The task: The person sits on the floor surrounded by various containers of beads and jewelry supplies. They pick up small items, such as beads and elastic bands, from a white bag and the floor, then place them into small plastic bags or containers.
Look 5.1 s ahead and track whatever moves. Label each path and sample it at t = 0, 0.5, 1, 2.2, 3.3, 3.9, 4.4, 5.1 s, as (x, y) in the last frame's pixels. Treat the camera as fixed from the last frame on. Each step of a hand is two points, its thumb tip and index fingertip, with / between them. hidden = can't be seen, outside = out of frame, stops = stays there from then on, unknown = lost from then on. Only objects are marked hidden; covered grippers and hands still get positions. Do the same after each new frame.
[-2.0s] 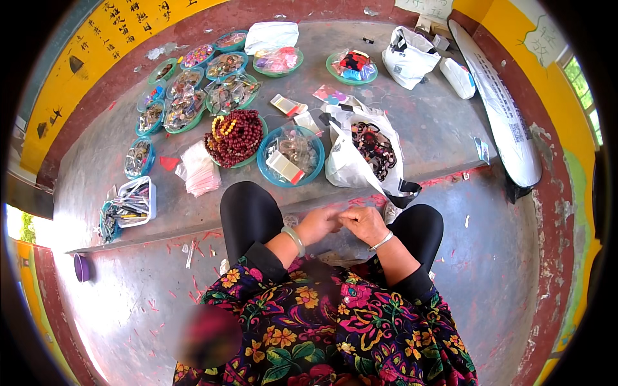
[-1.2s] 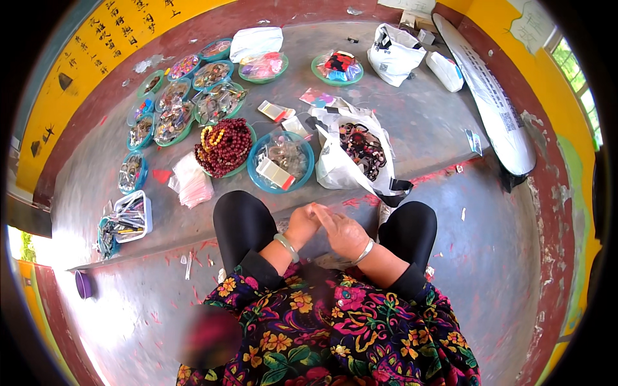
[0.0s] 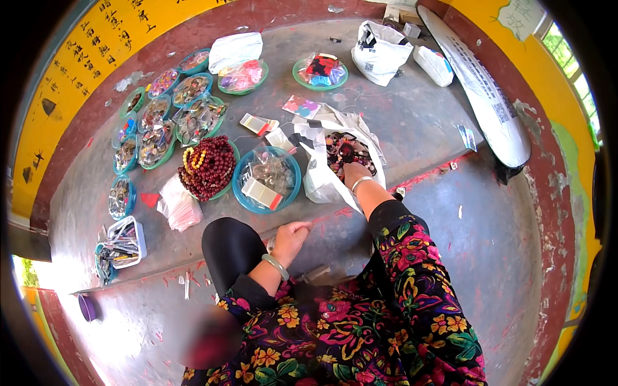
dark hair tie with beads: hidden hidden hidden hidden (336, 160) (316, 221) (309, 219) (315, 223)
right hand: (346, 173)/(348, 172) (325, 181)/(327, 179) (314, 184)/(311, 184) (345, 155)/(346, 147) (340, 162)/(331, 159) (315, 220)/(316, 214) (315, 222)/(310, 213) (326, 218)/(314, 217)

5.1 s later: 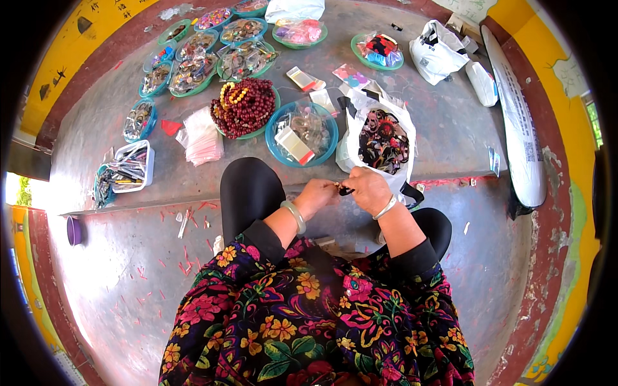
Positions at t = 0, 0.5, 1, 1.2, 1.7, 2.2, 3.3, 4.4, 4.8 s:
left hand: (337, 185)/(342, 191) (337, 184)/(344, 187) (337, 184)/(345, 188) (337, 185)/(346, 189) (341, 190)/(348, 194) (335, 182)/(344, 183) (346, 191)/(351, 183) (348, 197)/(350, 194) (348, 201)/(352, 195)

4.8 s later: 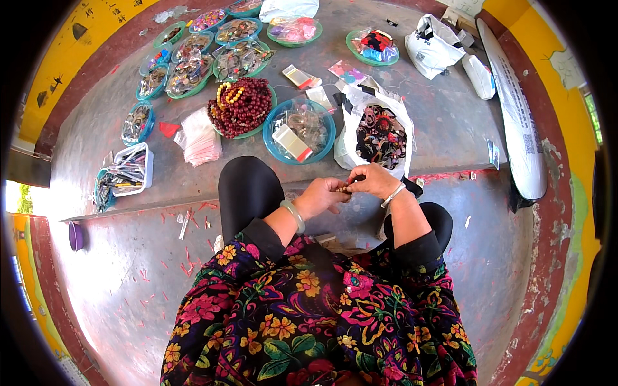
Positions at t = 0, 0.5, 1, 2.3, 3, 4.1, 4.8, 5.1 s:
dark hair tie with beads: (348, 185) (346, 188) (345, 188) (343, 190) (338, 169) (343, 176) (342, 181) (343, 186)
left hand: (347, 196)/(350, 191) (349, 202)/(350, 194) (347, 199)/(350, 190) (348, 201)/(350, 192) (332, 167)/(336, 166) (339, 174)/(345, 175) (339, 177)/(346, 177) (342, 181)/(349, 179)
right hand: (350, 189)/(352, 184) (348, 195)/(352, 188) (348, 192)/(349, 183) (344, 193)/(347, 186) (341, 174)/(340, 176) (349, 173)/(345, 161) (348, 179)/(348, 171) (348, 185)/(346, 179)

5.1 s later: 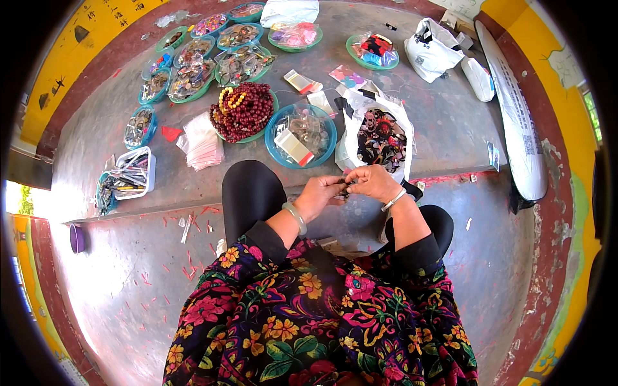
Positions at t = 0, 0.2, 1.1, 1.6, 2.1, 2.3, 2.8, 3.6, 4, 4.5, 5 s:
dark hair tie with beads: (345, 189) (345, 192) (344, 197) (344, 202) (341, 195) (340, 198) (332, 189) (342, 187) (339, 186) (342, 185) (345, 180)
small clear plastic bag: hidden hidden (340, 200) (340, 203) (338, 196) (338, 198) (332, 187) (340, 182) (338, 180) (342, 177) (344, 174)
left hand: (343, 184)/(350, 183) (344, 184)/(351, 183) (344, 185)/(350, 189) (346, 189)/(352, 192) (341, 181)/(348, 187) (343, 185)/(350, 188) (332, 175)/(340, 179) (337, 176)/(340, 176) (331, 174)/(338, 174) (334, 175)/(333, 176) (333, 170)/(332, 173)
right hand: (349, 188)/(348, 183) (350, 188)/(349, 185) (351, 202)/(349, 197) (351, 209)/(348, 205) (350, 201)/(345, 197) (349, 205)/(344, 202) (347, 184)/(345, 181) (342, 173)/(346, 177) (341, 177)/(343, 178) (343, 174)/(348, 178) (351, 166)/(353, 171)

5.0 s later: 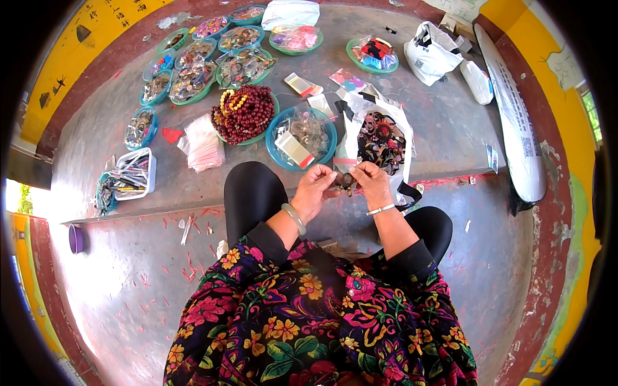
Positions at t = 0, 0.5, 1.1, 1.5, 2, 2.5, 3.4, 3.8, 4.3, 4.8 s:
dark hair tie with beads: (346, 181) (351, 181) (350, 183) (351, 182) (343, 183) (342, 186) (340, 193) (339, 197) hidden hidden
small clear plastic bag: (345, 176) (350, 173) (350, 173) (351, 174) (342, 178) (340, 180) (338, 186) (338, 190) hidden hidden
left hand: (333, 172)/(333, 174) (341, 183)/(343, 184) (340, 182)/(340, 185) (342, 179)/(345, 177) (334, 174)/(336, 173) (332, 173)/(336, 171) (334, 177)/(340, 177) (337, 185)/(344, 183) (338, 192)/(344, 187) (337, 193)/(342, 188)
right hand: (352, 168)/(354, 173) (357, 165)/(358, 171) (359, 164)/(359, 169) (355, 167)/(356, 172) (347, 172)/(350, 176) (346, 173)/(348, 178) (346, 176)/(347, 172) (345, 181)/(345, 179) (344, 191)/(347, 189) (344, 191)/(347, 189)

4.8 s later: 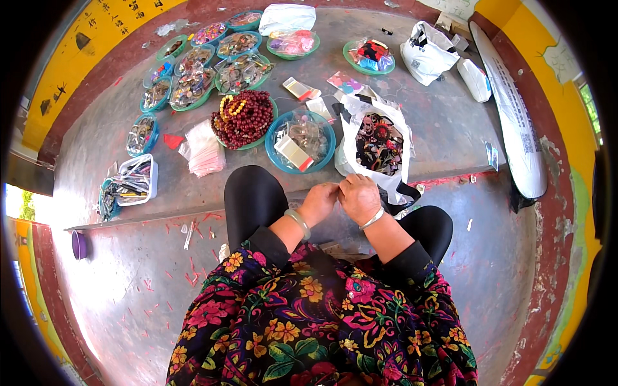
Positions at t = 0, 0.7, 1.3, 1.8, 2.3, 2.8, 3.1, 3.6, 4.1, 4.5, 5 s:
dark hair tie with beads: hidden (339, 196) (343, 201) (344, 203) (347, 202) (351, 206) stops
small clear plastic bag: hidden (339, 191) (342, 196) (344, 199) (345, 198) (349, 200) stops
right hand: (343, 192)/(346, 190) (356, 175)/(355, 178) (465, 241)/(464, 239) (443, 193)/(441, 189) (351, 192)/(351, 191) (355, 194)/(352, 187) (358, 197)/(353, 190) (358, 197)/(352, 191) (351, 196)/(352, 194) (355, 195)/(354, 195) (356, 199)/(356, 197)

